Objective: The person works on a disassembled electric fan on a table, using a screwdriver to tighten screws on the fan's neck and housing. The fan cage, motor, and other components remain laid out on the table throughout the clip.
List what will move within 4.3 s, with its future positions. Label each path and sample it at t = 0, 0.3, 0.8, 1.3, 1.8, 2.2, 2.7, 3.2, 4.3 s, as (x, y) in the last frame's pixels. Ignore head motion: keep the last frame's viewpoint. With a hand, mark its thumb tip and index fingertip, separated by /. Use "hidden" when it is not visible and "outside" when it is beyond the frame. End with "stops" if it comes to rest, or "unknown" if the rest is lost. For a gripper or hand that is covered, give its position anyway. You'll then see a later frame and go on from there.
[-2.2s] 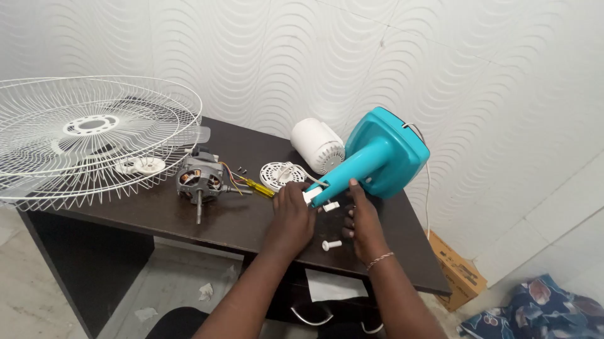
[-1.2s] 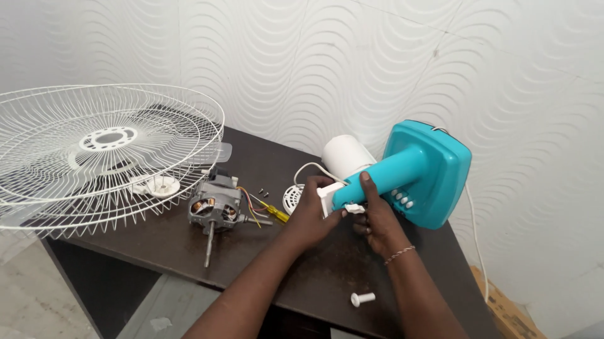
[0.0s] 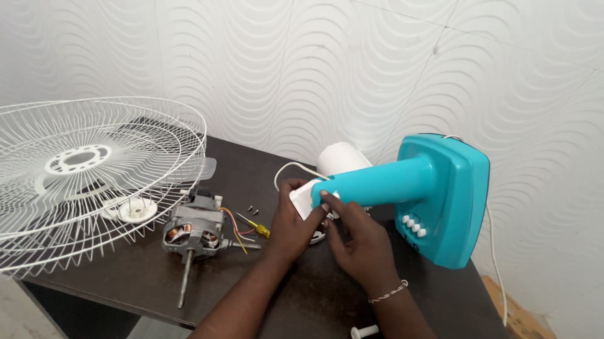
teal fan base with neck: (420, 186) (416, 184) (415, 176) stops
left hand: (326, 205)/(307, 184) (325, 205)/(309, 187) (311, 194)/(306, 192) (306, 193)/(308, 188) (305, 188)/(307, 187) stops
right hand: (326, 226)/(324, 193) (330, 220)/(334, 192) (343, 204)/(347, 195) (334, 206)/(344, 203) (333, 208)/(343, 201) (334, 207)/(343, 202) (332, 205)/(342, 199) (332, 204)/(342, 198) (345, 213)/(350, 200)

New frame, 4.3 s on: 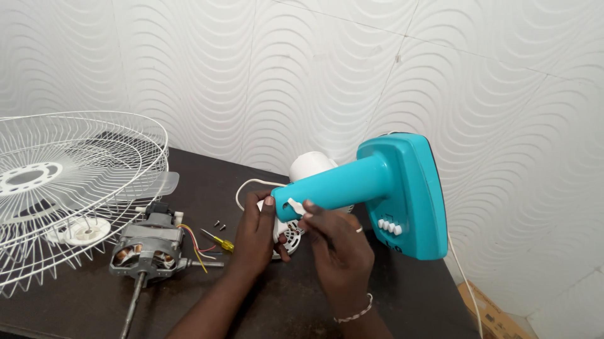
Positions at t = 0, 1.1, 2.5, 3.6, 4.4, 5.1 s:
teal fan base with neck: (379, 182) (377, 182) (379, 187) (380, 189) (388, 185) (395, 188)
white wing knob bolt: (296, 206) (293, 209) (300, 214) (302, 222) (330, 241) (344, 246)
left hand: (269, 199)/(278, 198) (270, 201)/(279, 203) (285, 211)/(280, 202) (293, 223)/(277, 207) (318, 240)/(301, 215) (326, 250)/(313, 221)
right hand: (307, 226)/(310, 212) (284, 223)/(296, 221) (291, 230)/(295, 221) (337, 205)/(348, 206) (345, 232)/(340, 255) (334, 249)/(337, 254)

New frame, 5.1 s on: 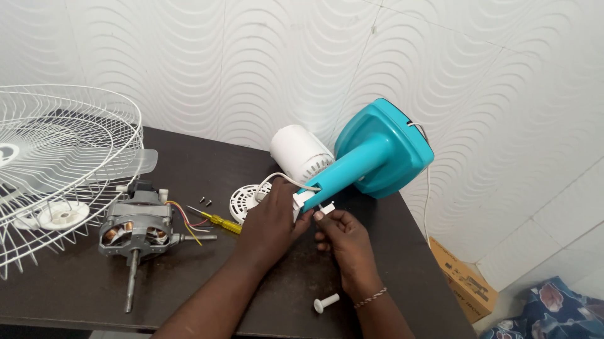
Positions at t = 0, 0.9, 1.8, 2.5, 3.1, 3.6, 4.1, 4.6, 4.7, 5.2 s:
teal fan base with neck: (374, 153) (378, 158) (381, 177) (389, 186) (385, 182) (388, 185) stops
yellow screwdriver: (220, 221) (220, 221) (220, 221) (220, 221) (220, 221) (220, 221) (203, 222) (182, 230) (183, 229) (189, 230)
left hand: (310, 214)/(298, 188) (311, 219)/(299, 194) (309, 228)/(314, 211) (313, 234)/(319, 217) (315, 243)/(324, 221) (298, 273)/(304, 245) (251, 248)/(245, 236) (233, 244)/(231, 232) (234, 244)/(232, 235) (242, 243)/(244, 236)
right hand: (317, 213)/(320, 218) (321, 219)/(330, 215) (334, 228)/(327, 231) (337, 219)/(339, 228) (339, 217)/(339, 230) stops

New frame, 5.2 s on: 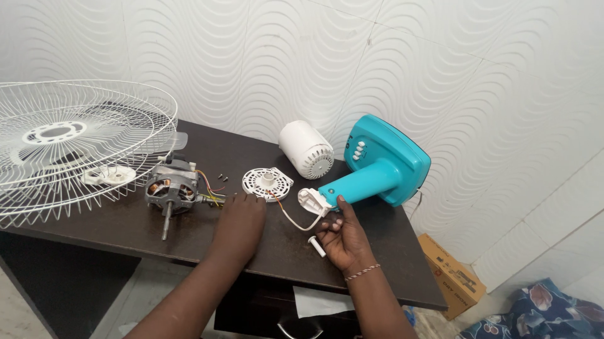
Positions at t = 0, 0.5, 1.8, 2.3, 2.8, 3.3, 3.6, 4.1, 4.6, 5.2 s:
yellow screwdriver: (213, 200) (230, 204) stops
left hand: (255, 213)/(258, 208) (293, 193)/(288, 183) (334, 195)/(323, 194) (327, 190)/(325, 171) (325, 193)/(321, 185) (326, 192)/(319, 184) (325, 198)/(328, 191) (325, 195)/(327, 185) (322, 189)/(318, 171) (324, 192)/(314, 177)

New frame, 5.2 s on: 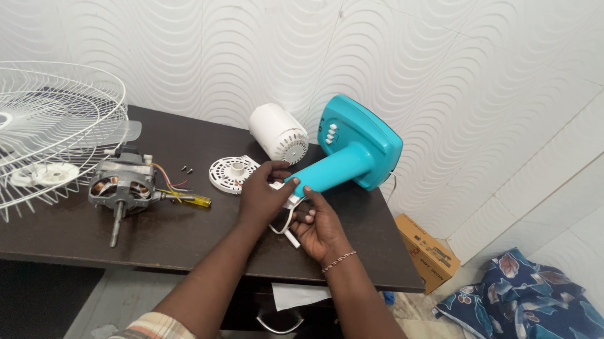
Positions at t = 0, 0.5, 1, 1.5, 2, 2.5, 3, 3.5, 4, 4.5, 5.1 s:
left hand: (296, 182)/(286, 166) (282, 174)/(282, 176) (294, 176)/(294, 188) (293, 184)/(290, 188) (289, 182)/(291, 185) (292, 183)/(291, 187) (291, 188)/(283, 186) (290, 187)/(281, 184) (291, 187)/(281, 182) (290, 189)/(279, 183) (290, 186)/(284, 185)
right hand: (306, 187)/(305, 195) (312, 186)/(312, 194) (310, 186)/(308, 193) (310, 186)/(308, 195) (326, 197)/(318, 190) (294, 196)/(301, 173) (295, 198)/(302, 188) (293, 198)/(295, 184) (294, 199)/(297, 183) (295, 202)/(296, 182) (300, 206)/(304, 179)

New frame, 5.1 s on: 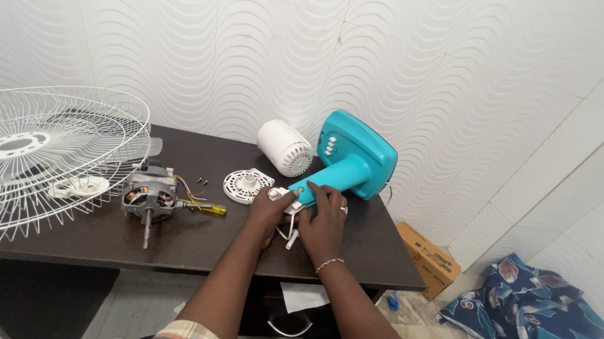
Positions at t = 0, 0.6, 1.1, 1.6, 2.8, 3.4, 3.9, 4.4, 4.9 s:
teal fan base with neck: (350, 168) (348, 168) (346, 167) (345, 163) (331, 139) (327, 136) (327, 138) (336, 143) (331, 142)
left hand: (296, 192)/(290, 192) (298, 192)/(295, 194) (297, 194)/(295, 196) (294, 188)/(297, 193) (274, 178)/(285, 184) (296, 190)/(283, 171) (295, 186)/(280, 177) (295, 185)/(283, 180) (290, 183)/(280, 180)
right hand: (306, 209)/(309, 185) (308, 214)/(307, 180) (304, 219)/(316, 177) (305, 213)/(308, 176) (314, 196)/(291, 166) (305, 191)/(287, 156) (296, 202)/(303, 167) (303, 190)/(310, 178) (304, 188)/(302, 174)

